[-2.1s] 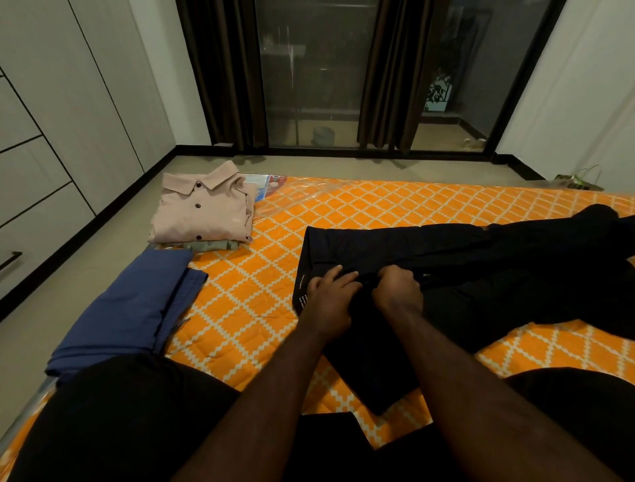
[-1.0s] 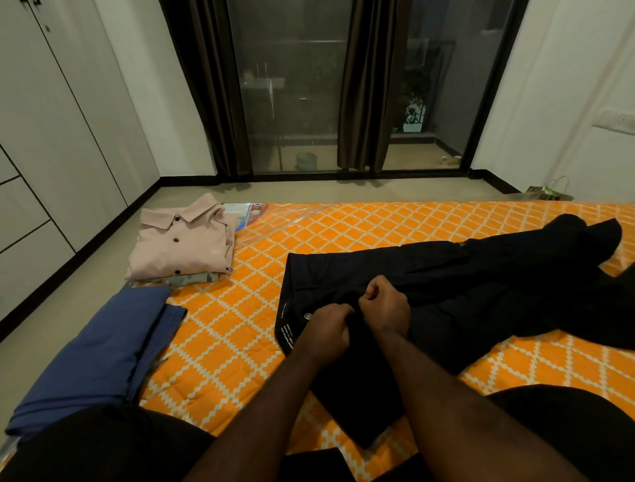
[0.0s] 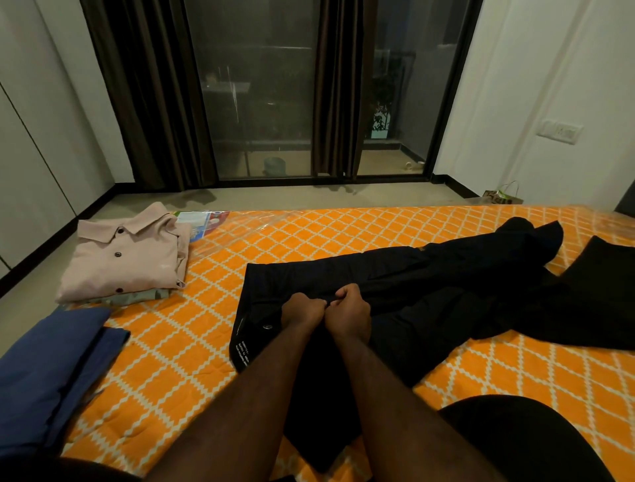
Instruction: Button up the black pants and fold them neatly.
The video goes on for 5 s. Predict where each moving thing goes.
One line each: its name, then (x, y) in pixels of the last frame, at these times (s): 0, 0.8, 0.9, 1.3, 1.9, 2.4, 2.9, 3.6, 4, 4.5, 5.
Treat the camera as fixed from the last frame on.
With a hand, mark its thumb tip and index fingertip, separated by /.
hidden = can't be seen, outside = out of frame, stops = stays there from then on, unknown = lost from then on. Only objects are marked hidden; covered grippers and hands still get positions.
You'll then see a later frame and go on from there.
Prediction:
left hand: (324, 300)/(314, 311) (327, 305)/(322, 319) (326, 304)/(322, 318) (319, 309)/(315, 320) (287, 322)/(288, 331) (287, 330)/(287, 342) (275, 330)/(270, 325) (273, 324)/(275, 326) (273, 334)/(274, 329) (283, 341)/(282, 333) (282, 335)/(275, 337)
right hand: (333, 305)/(337, 296) (334, 307)/(341, 296) (335, 307)/(339, 299) (335, 306)/(337, 303) (337, 309)/(339, 301) (333, 314)/(324, 301) (287, 329)/(292, 309) (296, 321)/(309, 313) (293, 327)/(303, 315) (289, 313)/(298, 306) (292, 312)/(300, 306)

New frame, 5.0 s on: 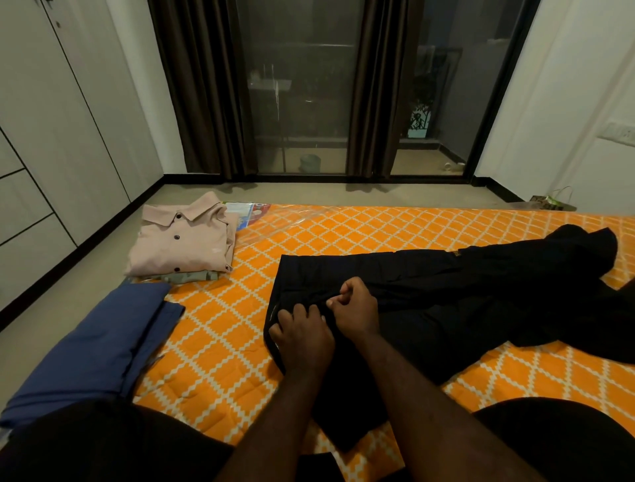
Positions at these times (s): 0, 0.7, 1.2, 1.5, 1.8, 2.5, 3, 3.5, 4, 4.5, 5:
left hand: (322, 323)/(315, 324) (323, 309)/(318, 319) (322, 307)/(321, 313) (319, 307)/(317, 316) (319, 310)/(315, 320) (320, 338)/(313, 340) (312, 322)/(305, 315) (282, 314)/(278, 315) (286, 323)/(285, 306) (272, 329)/(277, 314) (292, 323)/(286, 311)
right hand: (332, 301)/(342, 296) (333, 309)/(332, 303) (340, 316)/(329, 300) (345, 318)/(328, 301) (334, 309)/(328, 302) (344, 317)/(335, 304) (339, 319)/(326, 294) (317, 322)/(312, 316) (304, 335)/(300, 312) (292, 341)/(299, 323) (294, 331)/(305, 320)

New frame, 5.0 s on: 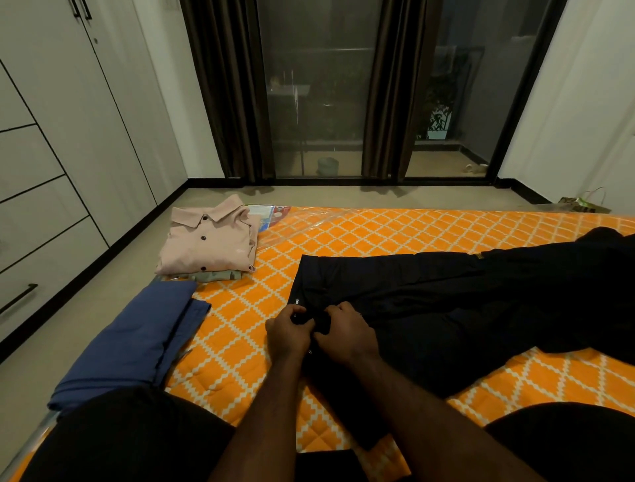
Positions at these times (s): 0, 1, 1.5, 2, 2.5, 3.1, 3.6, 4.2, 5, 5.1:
black pants: (454, 304) (457, 303) (448, 311) (433, 312) (434, 311) (438, 291) (438, 286) (473, 290) (479, 276) (440, 242)
left hand: (313, 322)/(307, 311) (309, 305)/(299, 317) (289, 307)/(292, 305) (285, 312)/(254, 318) (276, 316)/(262, 310) (269, 320)/(269, 312) (297, 302)/(290, 283) (300, 315)/(323, 304) (309, 258)/(300, 233) (297, 204)/(289, 183)
right hand: (315, 330)/(326, 320) (302, 348)/(309, 339) (313, 364)/(325, 338) (326, 411)/(332, 360) (336, 413)/(326, 362) (352, 287)/(346, 293) (342, 275)/(340, 277) (353, 289)/(344, 286) (386, 194)/(380, 186) (391, 131)/(386, 123)

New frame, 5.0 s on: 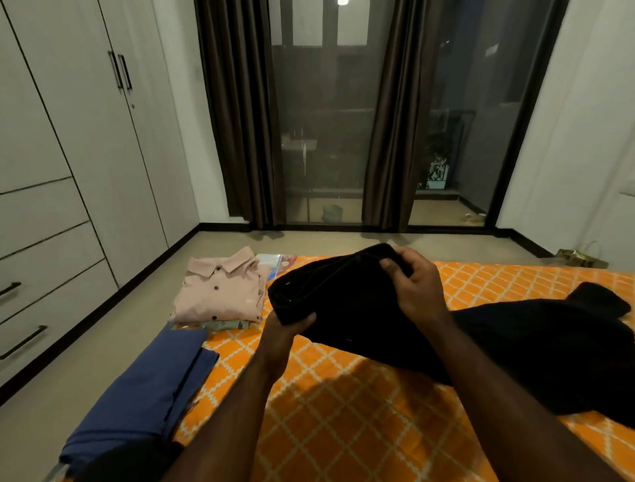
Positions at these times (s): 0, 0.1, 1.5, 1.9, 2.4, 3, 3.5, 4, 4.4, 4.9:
black pants: (471, 338) (433, 306) outside (301, 108) (294, 23) (295, 141) (321, 173) (350, 185) (364, 166) (350, 143)
left hand: (315, 315)/(308, 290) (306, 267)/(299, 247) outside outside outside outside/(260, 35) (298, 83)/(271, 20) (292, 69)/(293, 67) (282, 63)/(307, 73) (299, 17)/(321, 9)
right hand: (384, 260)/(379, 253) (387, 210)/(383, 204) outside (343, 42)/(318, 69) (340, 16)/(326, 23) outside/(314, 14) (366, 79)/(351, 96) (372, 65)/(371, 70) (383, 36)/(382, 31) outside

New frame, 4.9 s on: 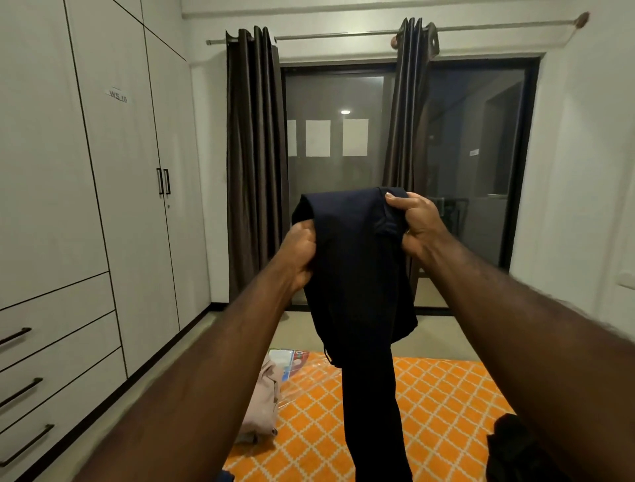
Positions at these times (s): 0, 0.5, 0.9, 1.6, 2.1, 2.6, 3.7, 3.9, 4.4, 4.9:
black pants: (361, 303) (373, 315) (367, 321) (338, 339) (336, 353) (344, 357) (353, 318) (358, 292) (357, 457) (354, 469)
left hand: (324, 226)/(339, 224) (328, 224)/(342, 218) (322, 230)/(333, 232) (326, 220)/(331, 208) (298, 247)/(309, 250) (325, 248)/(321, 256) (330, 235)/(331, 227) (333, 234)/(339, 237) outside outside
right hand: (385, 203)/(384, 197) (397, 207)/(404, 197) (394, 211)/(406, 196) (375, 235)/(370, 250) (373, 230)/(367, 242) (361, 251)/(366, 248) (364, 244)/(370, 234) (382, 249)/(384, 243) outside outside/(396, 479)

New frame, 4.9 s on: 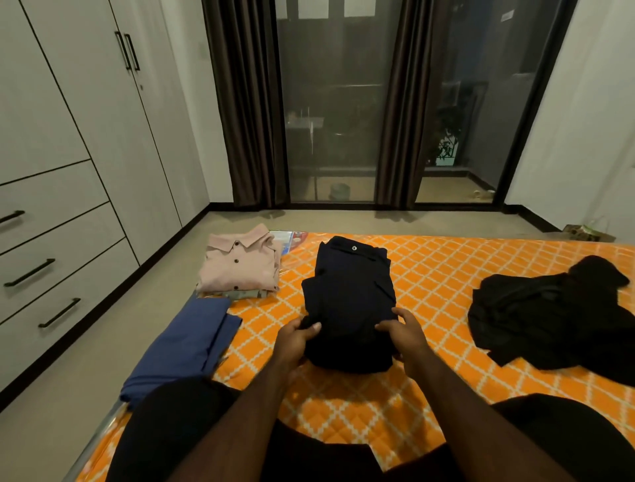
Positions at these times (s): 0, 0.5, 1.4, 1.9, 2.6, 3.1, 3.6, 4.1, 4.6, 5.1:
black pants: (350, 304) (348, 319) (348, 322) (358, 326) (349, 319) (348, 323) (346, 316) (345, 301) (350, 314) (353, 317)
left hand: (321, 329)/(321, 323) (301, 312)/(304, 281) (317, 280)/(326, 274) (359, 287)/(348, 267) (298, 339)/(319, 311) (299, 372)/(313, 321) (312, 360)/(321, 328) (322, 317)/(305, 331) (325, 328)/(309, 337) (325, 325)/(339, 295)
right hand: (380, 325)/(388, 312) (379, 317)/(385, 318) (383, 287)/(370, 289) (354, 258)/(354, 252) (394, 348)/(365, 318) (390, 391)/(367, 333) (375, 377)/(365, 332) (370, 304)/(380, 323) (381, 310)/(393, 307) (375, 306)/(375, 300)

